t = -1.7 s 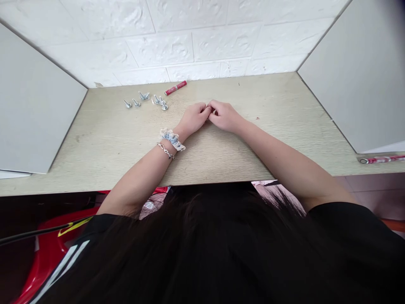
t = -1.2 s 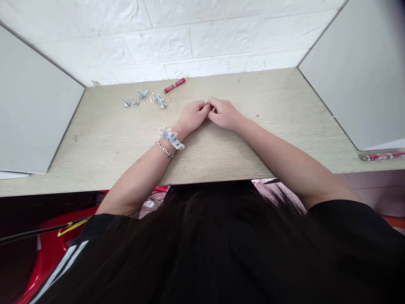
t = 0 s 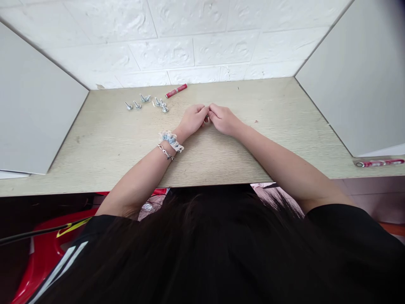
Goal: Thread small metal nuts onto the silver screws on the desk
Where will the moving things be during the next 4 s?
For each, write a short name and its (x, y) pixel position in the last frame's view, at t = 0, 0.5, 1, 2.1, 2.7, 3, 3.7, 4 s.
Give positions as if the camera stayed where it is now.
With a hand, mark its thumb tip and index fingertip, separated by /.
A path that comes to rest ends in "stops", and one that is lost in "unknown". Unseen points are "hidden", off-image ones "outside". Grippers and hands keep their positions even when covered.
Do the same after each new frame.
right hand: (207, 112)/(208, 120) (207, 117)/(208, 119) (207, 120)/(208, 119) (205, 114)/(204, 120) (205, 121)/(206, 121) (206, 120)/(206, 121) (203, 115)/(202, 123) (203, 122)/(205, 127)

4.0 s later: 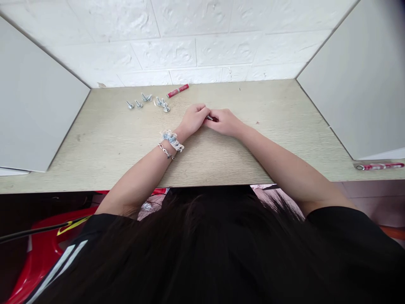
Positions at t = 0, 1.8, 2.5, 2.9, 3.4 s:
pile of silver screws: (151, 103) (151, 103) (151, 103) (151, 105) (163, 102)
silver screw with nut: hidden (207, 110) (208, 110) (217, 108) (215, 113)
left hand: (207, 111)/(202, 118) (206, 103)/(207, 106) (180, 84)/(182, 99) (123, 85)/(131, 89) (174, 102)/(172, 98)
right hand: (204, 122)/(207, 127) (211, 141)/(198, 138) (208, 110)/(219, 115) (218, 106)/(225, 112) (214, 110)/(220, 117)

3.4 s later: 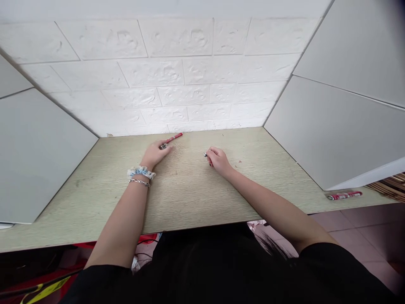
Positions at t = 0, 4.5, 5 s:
pile of silver screws: (163, 147) (191, 156) (191, 156)
left hand: (173, 147)/(170, 144) (200, 163)/(202, 159) (201, 162)/(203, 160)

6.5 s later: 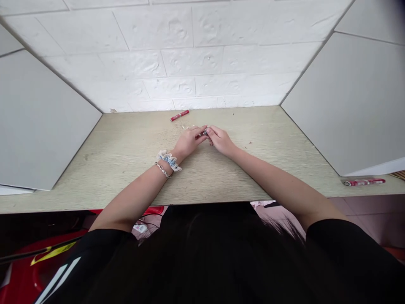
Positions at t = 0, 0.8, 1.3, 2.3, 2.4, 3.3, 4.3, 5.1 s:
silver screw with nut: (206, 132) (205, 133) (207, 131) (238, 122) (238, 123) (234, 128) stops
left hand: (206, 137)/(208, 128) (207, 136)/(209, 134) (206, 135)/(207, 131) (198, 133)/(200, 133) (199, 133)/(199, 133) (205, 132)/(207, 134) (207, 134)/(207, 133) (208, 136)/(208, 135)
right hand: (205, 127)/(209, 139) (205, 127)/(207, 137) (207, 124)/(211, 136) (235, 125)/(237, 129) (235, 125)/(237, 130) (210, 124)/(208, 141) (205, 130)/(206, 138) (209, 126)/(210, 139)

